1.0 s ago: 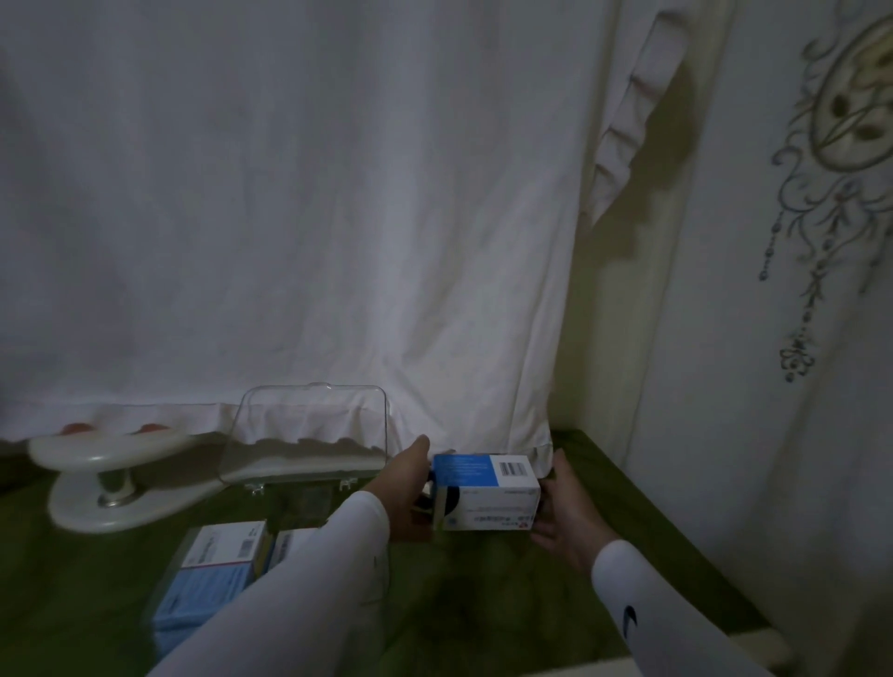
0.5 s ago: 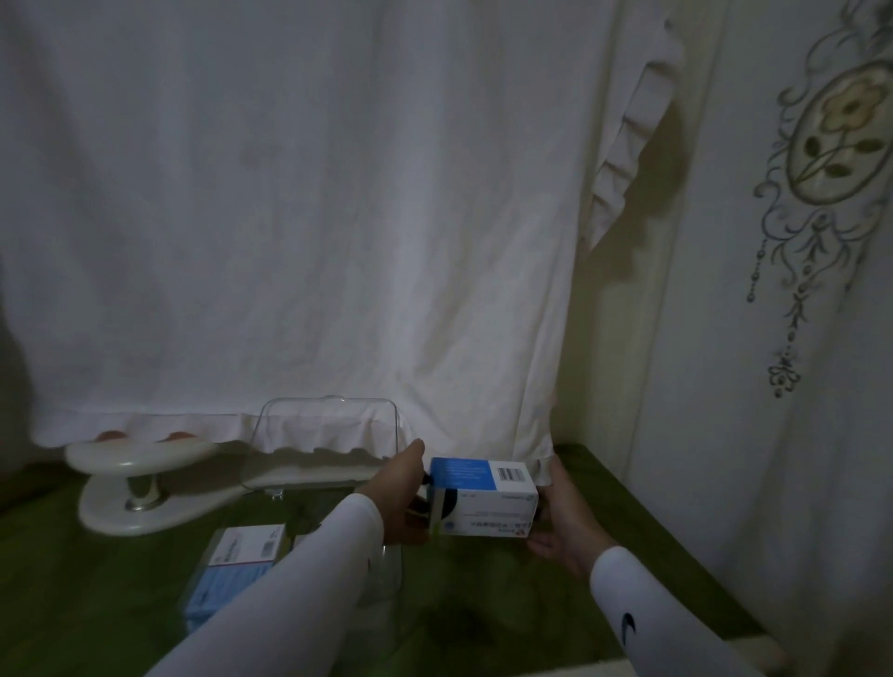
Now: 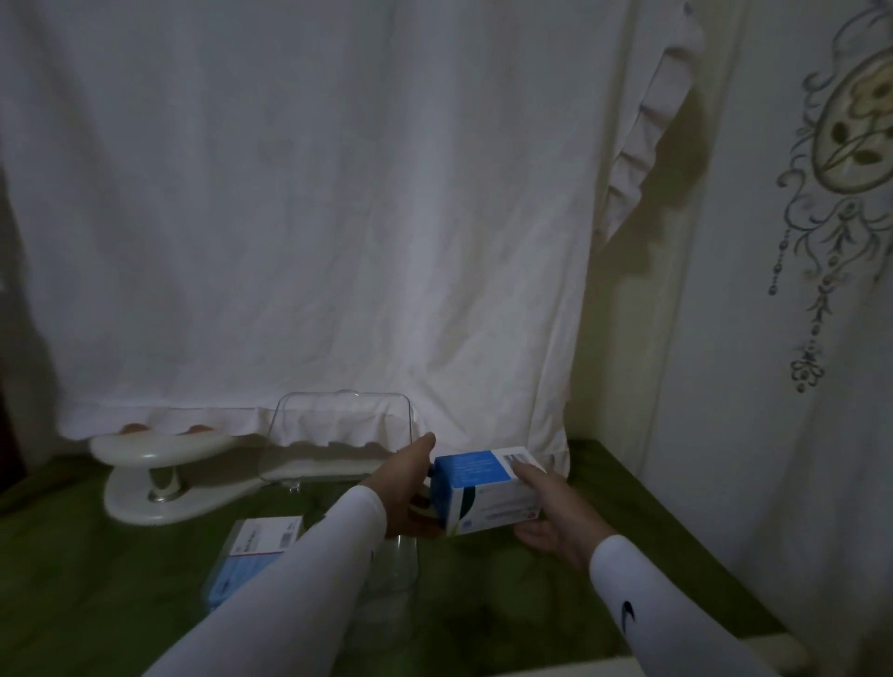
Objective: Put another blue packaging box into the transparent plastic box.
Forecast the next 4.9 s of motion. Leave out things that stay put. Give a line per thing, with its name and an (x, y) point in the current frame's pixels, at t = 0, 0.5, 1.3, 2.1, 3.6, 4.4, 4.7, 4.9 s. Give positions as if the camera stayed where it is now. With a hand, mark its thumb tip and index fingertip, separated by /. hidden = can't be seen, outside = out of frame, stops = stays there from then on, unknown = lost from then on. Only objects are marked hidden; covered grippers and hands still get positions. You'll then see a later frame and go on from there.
bright blue and white packaging box: (486, 490) (448, 484) (397, 501) (394, 533) (394, 565) stops
left hand: (437, 439)/(442, 474) (423, 449)/(420, 482) (379, 468)/(376, 492) (374, 508)/(366, 524) (372, 503)/(377, 534) (305, 440)/(316, 471) (248, 416)/(265, 446) (231, 416)/(241, 446)
right hand: (510, 466)/(516, 475) (471, 453)/(481, 450) (417, 452)/(403, 457) (402, 499)/(404, 496) (396, 541)/(406, 518) (416, 453)/(414, 468) (421, 430)/(416, 449) (420, 423)/(413, 444)

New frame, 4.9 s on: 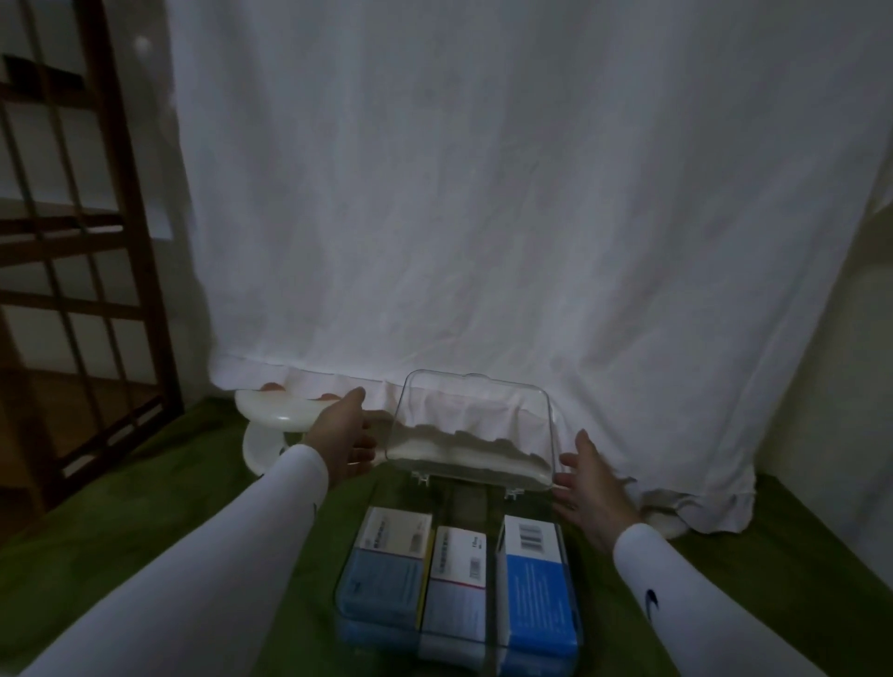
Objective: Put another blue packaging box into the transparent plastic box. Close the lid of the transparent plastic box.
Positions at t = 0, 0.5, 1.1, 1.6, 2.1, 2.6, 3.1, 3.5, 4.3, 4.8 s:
transparent plastic box with hinged lid: (462, 547) (464, 538) (463, 537) (462, 535) (463, 554) (459, 588) (460, 592) (459, 586) (460, 580) (463, 540)
left hand: (366, 393)/(372, 425) (383, 385)/(395, 421) (387, 382)/(398, 418) (377, 373)/(394, 406) (351, 387)/(382, 423) (343, 434)/(373, 464) (359, 479)/(379, 493) (415, 578)/(393, 511) (409, 624)/(389, 509) (420, 567)/(398, 475)
right hand: (577, 434)/(557, 453) (568, 422)/(536, 437) (569, 410)/(545, 429) (587, 405)/(556, 418) (615, 430)/(566, 440) (627, 492)/(574, 492) (611, 535)/(545, 542) (531, 599)/(542, 551) (518, 619)/(552, 535) (514, 561)/(546, 498)

